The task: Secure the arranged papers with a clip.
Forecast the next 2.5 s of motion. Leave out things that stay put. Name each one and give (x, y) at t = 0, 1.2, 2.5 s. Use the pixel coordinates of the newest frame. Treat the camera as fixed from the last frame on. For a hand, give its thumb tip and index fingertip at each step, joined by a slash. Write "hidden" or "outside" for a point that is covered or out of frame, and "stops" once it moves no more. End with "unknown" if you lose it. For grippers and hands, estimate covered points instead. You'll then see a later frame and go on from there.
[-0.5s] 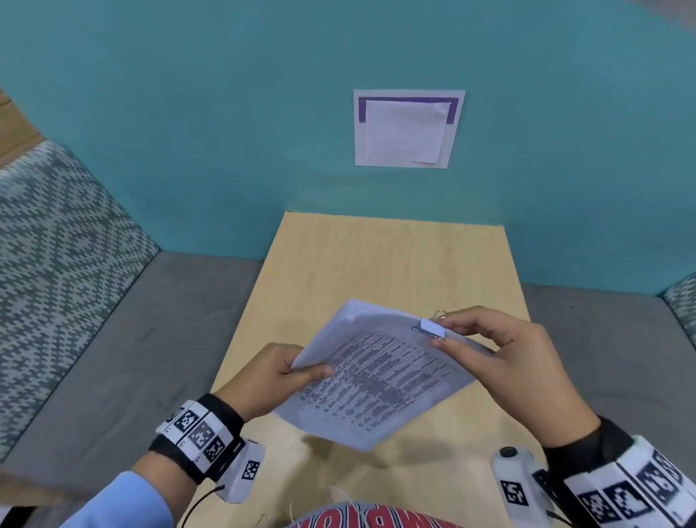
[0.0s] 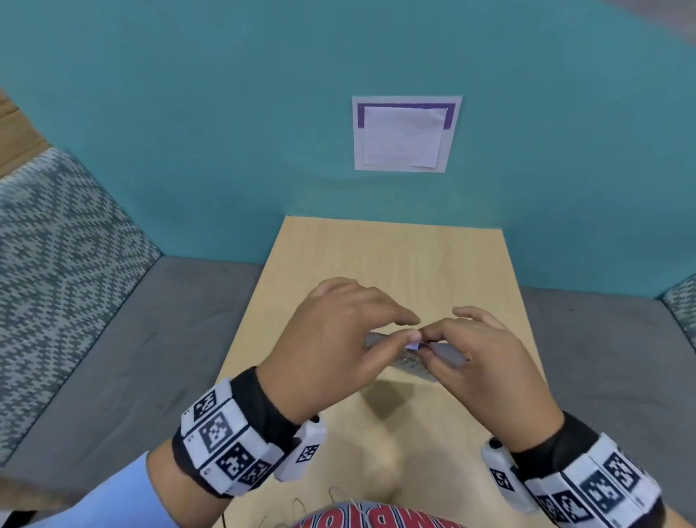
stack of printed papers: (408, 357) (391, 440) (382, 404)
light blue binder clip: (413, 346) (396, 366) (383, 333)
left hand: (416, 328)/(417, 322) (405, 387)/(393, 370) (333, 407)/(343, 398)
right hand: (419, 348)/(419, 346) (402, 375)/(405, 376) (424, 408)/(419, 398)

